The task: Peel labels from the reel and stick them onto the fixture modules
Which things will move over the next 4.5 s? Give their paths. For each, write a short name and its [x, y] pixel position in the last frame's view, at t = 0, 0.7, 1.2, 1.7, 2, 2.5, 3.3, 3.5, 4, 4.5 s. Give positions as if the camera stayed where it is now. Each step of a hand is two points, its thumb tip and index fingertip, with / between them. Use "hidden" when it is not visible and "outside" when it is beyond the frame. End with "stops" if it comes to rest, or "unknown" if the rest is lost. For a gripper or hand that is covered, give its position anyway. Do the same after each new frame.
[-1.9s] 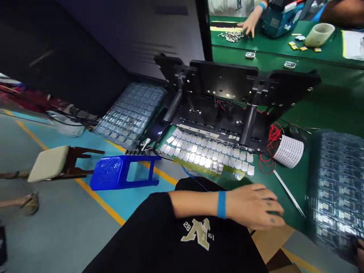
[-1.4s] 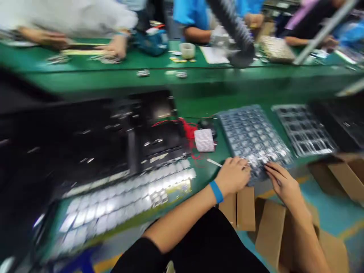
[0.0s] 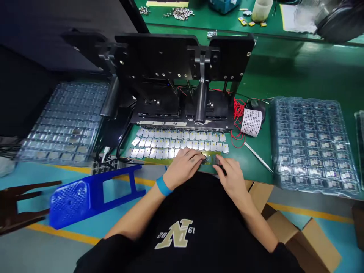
small silver circuit module: [217, 160] [210, 158] [208, 157] [206, 159] hidden hidden hidden hidden hidden hidden
left hand: [202, 161]/[205, 158] [199, 166]/[205, 160] [195, 167]/[204, 160] [224, 204]/[242, 202] [294, 175]/[300, 168] [303, 162]/[299, 154] [213, 164]/[216, 164] [209, 163]/[215, 161] [206, 170]/[212, 166] [205, 171]/[211, 167]
right hand: [216, 165]/[214, 156] [211, 168]/[209, 163] [207, 168]/[204, 162] unknown

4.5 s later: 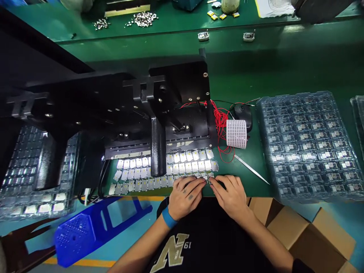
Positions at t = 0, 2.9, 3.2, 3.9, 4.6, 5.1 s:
curled white label strip with dark red backing: [237, 133] [237, 133] [237, 133] [237, 133] [237, 133] [252, 139]
metal tweezers: [251, 169] [251, 169] [243, 170] [227, 181] [211, 192] [264, 152]
left hand: [200, 188]/[205, 183] [183, 182]/[190, 176] [180, 181]/[187, 179] [205, 186]/[209, 175] [204, 183]/[208, 175] [198, 188]/[205, 187]

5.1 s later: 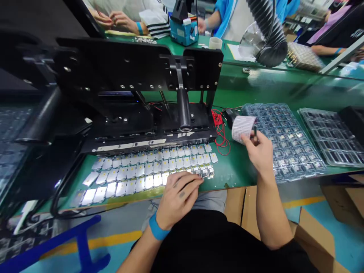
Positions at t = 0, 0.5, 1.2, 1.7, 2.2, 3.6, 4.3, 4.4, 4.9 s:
curled white label strip with dark red backing: [243, 129] [217, 182] [220, 191] [231, 182] [239, 193] [224, 249] [205, 215] [203, 211] [210, 218]
metal tweezers: [255, 134] [240, 200] [253, 191] [265, 182] [279, 204] hidden [256, 173] [255, 163] [248, 164]
left hand: [195, 187]/[204, 182] [216, 185]/[208, 158] [208, 179]/[211, 155] [230, 199]/[232, 179] [233, 200]/[233, 183] [226, 196]/[226, 194] [208, 185]/[210, 185] [209, 185]/[210, 185] [211, 185]/[212, 182]
right hand: [242, 138]/[242, 140] [231, 195]/[225, 198] [240, 197]/[234, 197] [240, 177]/[245, 165] [239, 197]/[241, 183] [227, 194]/[224, 195] [248, 182]/[247, 179] [249, 170]/[245, 169] [235, 172]/[235, 167]

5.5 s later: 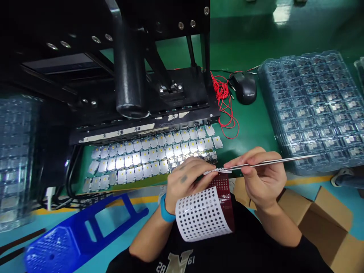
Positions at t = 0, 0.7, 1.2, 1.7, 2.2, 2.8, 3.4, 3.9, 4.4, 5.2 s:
curled white label strip with dark red backing: [206, 212] [207, 206] [212, 193] [216, 184] [206, 210] [208, 201] [208, 199] [208, 197] [203, 208] [198, 208]
metal tweezers: [266, 162] [258, 162] [260, 154] [261, 146] [252, 142] [245, 140] [245, 140] [245, 149] [260, 164] [255, 167]

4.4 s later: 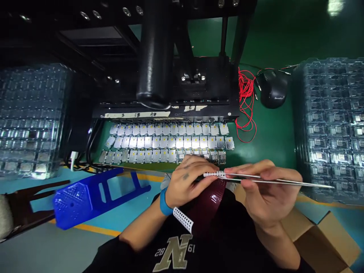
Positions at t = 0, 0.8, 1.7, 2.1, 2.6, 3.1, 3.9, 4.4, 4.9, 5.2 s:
curled white label strip with dark red backing: [202, 206] [198, 206] [200, 203] [196, 200] [199, 197] [201, 195] [193, 195] [192, 197] [190, 193] [191, 190]
metal tweezers: [276, 181] [270, 182] [265, 155] [252, 147] [251, 146] [249, 161] [257, 185] [256, 184] [253, 176] [247, 145]
left hand: [216, 175]/[217, 172] [213, 177]/[214, 174] [210, 178]/[212, 177] [212, 176]/[215, 175] [211, 175]/[218, 172] [211, 176]/[219, 172] [211, 177]/[212, 177] [211, 179]/[211, 179] [209, 176]/[209, 176] [203, 175]/[209, 174]
right hand: [243, 177]/[266, 177] [233, 180]/[262, 178] [238, 153]/[253, 154] [229, 149]/[240, 147] [228, 148]/[240, 145] [226, 157]/[232, 156] [226, 183]/[247, 183] [224, 183]/[244, 183] [226, 176]/[245, 177] [223, 147]/[236, 145]

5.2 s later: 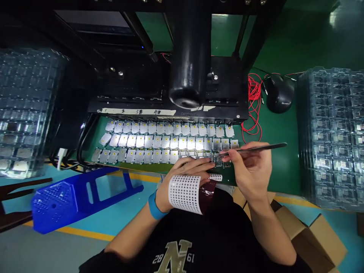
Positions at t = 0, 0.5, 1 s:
metal tweezers: [254, 149] [246, 146] [243, 160]
right hand: [228, 150]/[242, 149] [224, 150]/[236, 147] [221, 160]/[227, 159]

